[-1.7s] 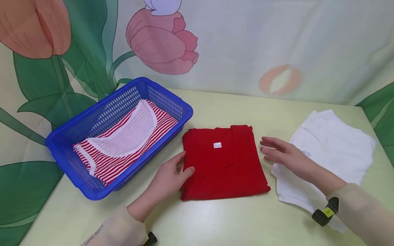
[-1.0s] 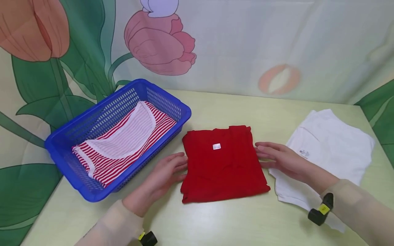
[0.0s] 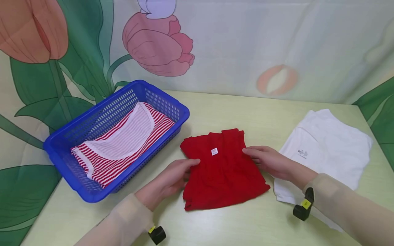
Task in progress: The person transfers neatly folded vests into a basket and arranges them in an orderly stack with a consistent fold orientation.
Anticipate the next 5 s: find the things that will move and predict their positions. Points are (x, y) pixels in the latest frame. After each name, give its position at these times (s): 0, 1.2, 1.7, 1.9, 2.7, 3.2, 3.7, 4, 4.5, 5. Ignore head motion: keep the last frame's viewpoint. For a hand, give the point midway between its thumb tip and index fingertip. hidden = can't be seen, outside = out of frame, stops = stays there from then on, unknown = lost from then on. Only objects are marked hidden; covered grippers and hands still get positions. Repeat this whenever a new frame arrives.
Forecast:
red folded vest: (222, 169) (226, 155) (224, 142) (218, 140) (173, 133) (154, 131) (140, 128) (134, 128) (123, 127) (124, 134)
left hand: (197, 158) (197, 143) (191, 130) (184, 127) (144, 122) (127, 122) (115, 123) (111, 122) (100, 124) (105, 132)
right hand: (233, 149) (238, 136) (238, 123) (234, 121) (193, 111) (175, 108) (163, 107) (155, 105) (143, 102) (139, 107)

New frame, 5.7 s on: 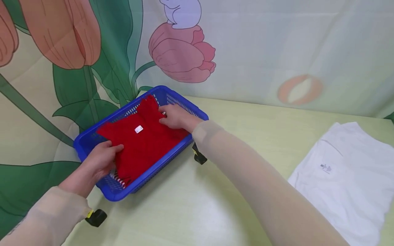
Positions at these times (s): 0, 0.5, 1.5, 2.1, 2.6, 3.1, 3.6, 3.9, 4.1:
left hand: (127, 140) (124, 142) (134, 150) (157, 131) (191, 120) (221, 120) (245, 137) (258, 151) (272, 166)
right hand: (159, 115) (161, 121) (164, 129) (182, 117) (218, 120) (260, 130) (286, 140) (296, 144) (305, 145)

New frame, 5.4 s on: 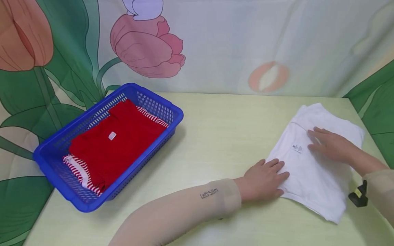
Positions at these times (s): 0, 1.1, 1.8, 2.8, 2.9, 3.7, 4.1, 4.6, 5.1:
white folded vest: (316, 160) (298, 161) (287, 161) (274, 157) (271, 157) (265, 156) (264, 155) (258, 154) (259, 154)
left hand: (271, 176) (242, 167) (239, 164) (234, 160) (231, 159) (226, 155) (224, 153) (217, 146) (213, 145)
right hand: (292, 137) (278, 144) (279, 136) (283, 139) (282, 140) (279, 141) (279, 144) (277, 153) (280, 149)

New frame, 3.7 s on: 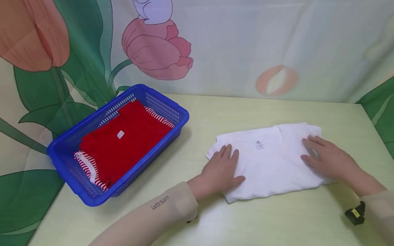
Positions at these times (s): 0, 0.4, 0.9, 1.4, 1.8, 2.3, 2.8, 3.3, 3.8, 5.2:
left hand: (231, 158) (229, 156) (222, 149) (218, 147) (206, 143) (205, 142) (206, 145) (213, 152) (218, 156) (224, 149)
right hand: (287, 146) (286, 149) (284, 158) (287, 155) (312, 146) (312, 149) (307, 149) (303, 151) (296, 155) (284, 153)

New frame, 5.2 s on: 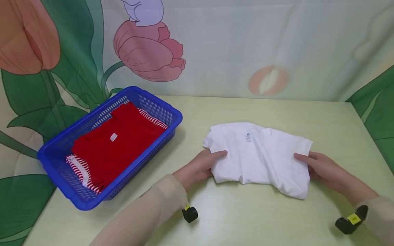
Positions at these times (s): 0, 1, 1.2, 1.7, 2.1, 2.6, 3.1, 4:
white folded vest: (259, 157) (263, 156) (263, 150) (259, 137) (245, 127) (213, 121) (184, 121) hidden
left hand: (218, 149) (208, 140) (206, 136) (198, 122) (184, 113) (157, 110) (129, 116) unknown
right hand: (277, 153) (286, 140) (286, 135) (285, 122) (276, 113) (249, 105) (220, 101) unknown

